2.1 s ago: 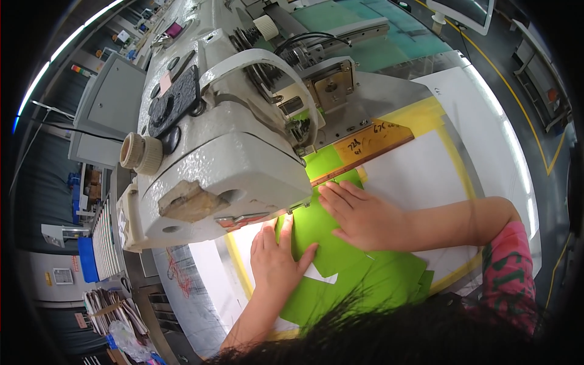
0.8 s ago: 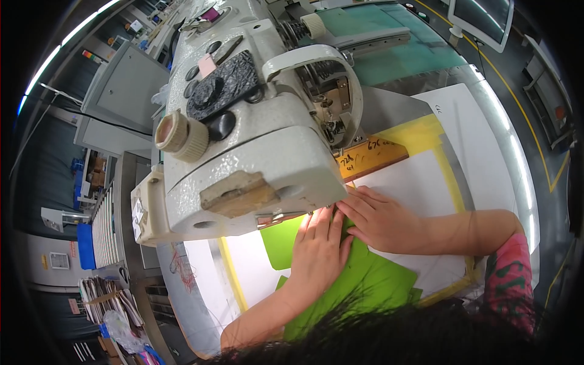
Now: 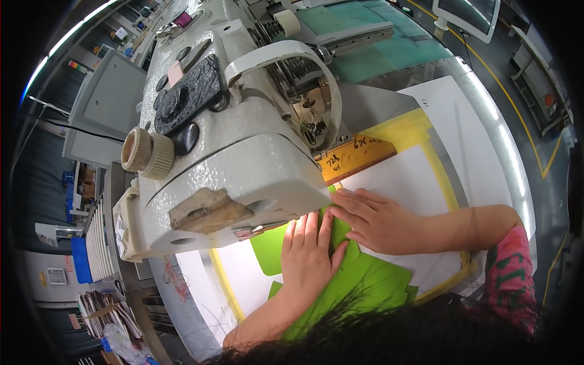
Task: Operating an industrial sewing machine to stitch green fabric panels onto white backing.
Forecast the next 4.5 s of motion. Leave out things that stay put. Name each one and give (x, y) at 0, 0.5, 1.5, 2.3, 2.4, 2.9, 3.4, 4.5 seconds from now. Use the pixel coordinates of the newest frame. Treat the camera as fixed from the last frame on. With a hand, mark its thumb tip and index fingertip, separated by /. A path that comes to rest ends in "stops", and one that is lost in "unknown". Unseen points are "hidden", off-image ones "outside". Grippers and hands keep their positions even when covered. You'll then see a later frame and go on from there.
stitched green panel with white back: (297, 239) (297, 240) (294, 238) (294, 239) (296, 239) (291, 245) (300, 242) (305, 210)
left hand: (341, 241)/(326, 210) (339, 242)/(324, 209) (340, 239)/(324, 207) (340, 238)/(324, 205) (341, 237)/(325, 206) (338, 240)/(320, 210) (318, 255)/(301, 223) (331, 256)/(311, 220)
right hand: (352, 236)/(338, 209) (350, 234)/(336, 208) (343, 227)/(335, 202) (343, 227)/(332, 201) (345, 226)/(334, 200) (343, 224)/(332, 205) (355, 224)/(343, 204) (318, 235)/(314, 206)

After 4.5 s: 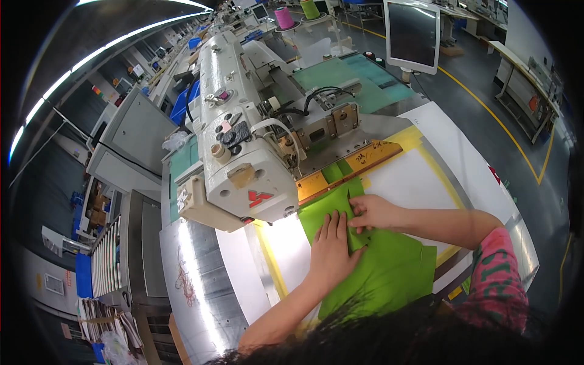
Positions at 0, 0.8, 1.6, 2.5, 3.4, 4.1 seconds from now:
stitched green panel with white back: (334, 212) (153, 344) hidden hidden (252, 360) (252, 360)
green tabbed fabric panel: hidden (335, 280) (335, 280) (277, 282) stops
stack of larger green panels: (392, 272) (398, 262) (396, 270) (376, 270) (366, 284) (369, 281)
left hand: (359, 246)/(341, 212) outside (181, 361)/(173, 358) (255, 281)/(256, 271) (253, 352)/(239, 354) (222, 342)/(219, 341)
right hand: (347, 225)/(341, 207) (389, 224)/(378, 221) (378, 242)/(362, 224) (381, 249)/(378, 246) (341, 267)/(338, 265) (358, 267)/(354, 265)

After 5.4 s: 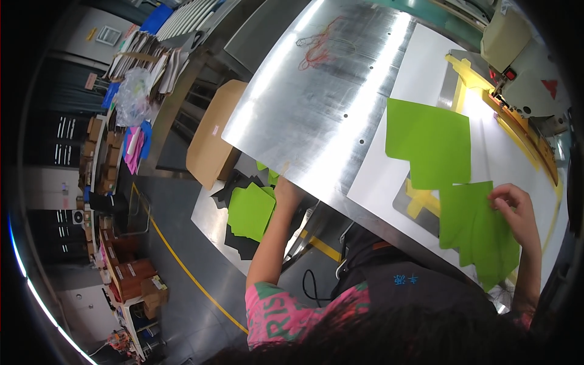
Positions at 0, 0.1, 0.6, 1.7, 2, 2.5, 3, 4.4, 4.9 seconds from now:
green tabbed fabric panel: (429, 141) (429, 141) (429, 141) (444, 125) (443, 126) (416, 94) (496, 137) (511, 131) (512, 132)
stack of larger green panels: (479, 230) (477, 229) (475, 227) (456, 234) stops
left hand: (300, 181)/(292, 168) (300, 179)/(295, 161) (260, 162)/(258, 156) (454, 93)/(450, 94) (446, 104)/(438, 86) (397, 67)/(398, 71) (474, 152)/(489, 141) (500, 170)/(509, 135) (497, 170)/(508, 140)
right hand: (497, 202)/(494, 198) (500, 207)/(498, 202) (502, 208)/(498, 202) (469, 175)/(467, 155) (477, 176)/(474, 160) (462, 131)/(463, 128) (517, 172)/(519, 155) (507, 175)/(518, 155) (506, 177)/(517, 157)

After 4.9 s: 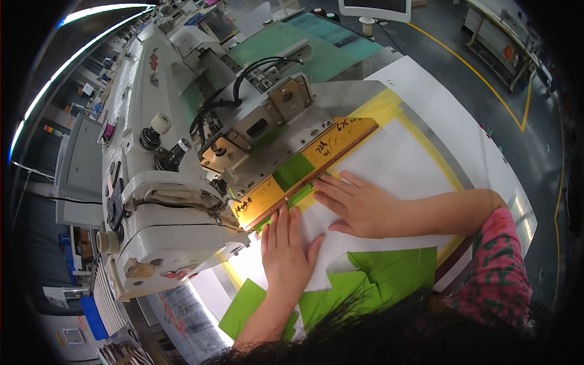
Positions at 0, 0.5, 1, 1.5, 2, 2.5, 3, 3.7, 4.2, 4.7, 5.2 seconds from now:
stitched green panel with white back: hidden hidden hidden hidden hidden hidden hidden outside (257, 349) outside outside
left hand: (319, 237)/(293, 209) (317, 239)/(292, 211) (320, 239)/(295, 213) (352, 207)/(338, 178) (466, 188)/(476, 157) (317, 226)/(297, 200) (316, 238)/(289, 216) (321, 267)/(298, 258) (256, 354)/(248, 354) outside outside
right hand: (331, 228)/(320, 192) (331, 230)/(320, 193) (333, 231)/(323, 194) (319, 224)/(309, 193) (373, 173)/(379, 146) (319, 215)/(313, 188) (337, 219)/(327, 190) (343, 166)/(330, 153) (347, 161)/(333, 148) (349, 197)/(328, 180) outside/(272, 345)

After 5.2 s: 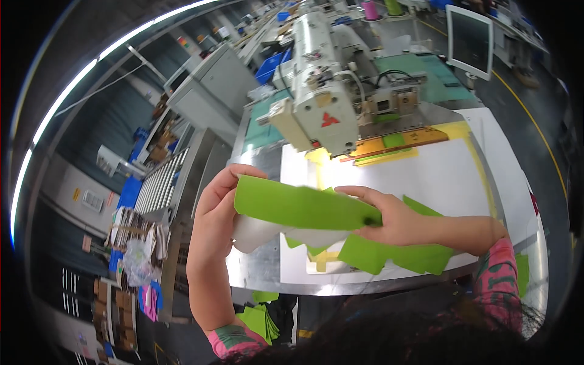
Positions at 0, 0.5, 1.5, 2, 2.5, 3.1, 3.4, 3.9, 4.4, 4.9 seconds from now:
stitched green panel with white back: (303, 214) (389, 209) (387, 233) (385, 220) (393, 222) (390, 216) (394, 219) (401, 210) (398, 213) (397, 213)
thread snips on a cord: hidden hidden hidden (514, 138) (480, 193) (456, 203) (463, 200) (394, 223) stops
left hand: (254, 180)/(266, 171) (343, 161)/(347, 153) (341, 223)/(338, 210) (349, 203)/(350, 199) (364, 227)/(363, 210) (367, 216)/(369, 208) (372, 220)/(376, 209) (385, 222)/(393, 217) (384, 225)/(393, 218) (385, 228)/(393, 223)
right hand: (357, 235)/(342, 190) (435, 201)/(423, 206) (501, 102)/(503, 103) unknown

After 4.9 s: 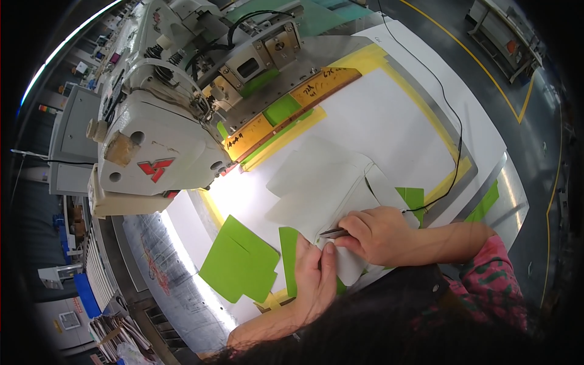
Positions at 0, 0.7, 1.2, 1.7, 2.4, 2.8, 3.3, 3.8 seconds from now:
thread snips on a cord: (336, 233) (336, 237) (334, 238) (333, 235) (335, 241) (334, 242) (338, 250) (338, 235)
right hand: (336, 244)/(345, 226) (337, 249)/(346, 229) (334, 251)/(344, 236) (336, 246)/(348, 234) (336, 255)/(343, 234) (336, 255)/(345, 235) (340, 261)/(350, 243) (338, 246)/(350, 230)

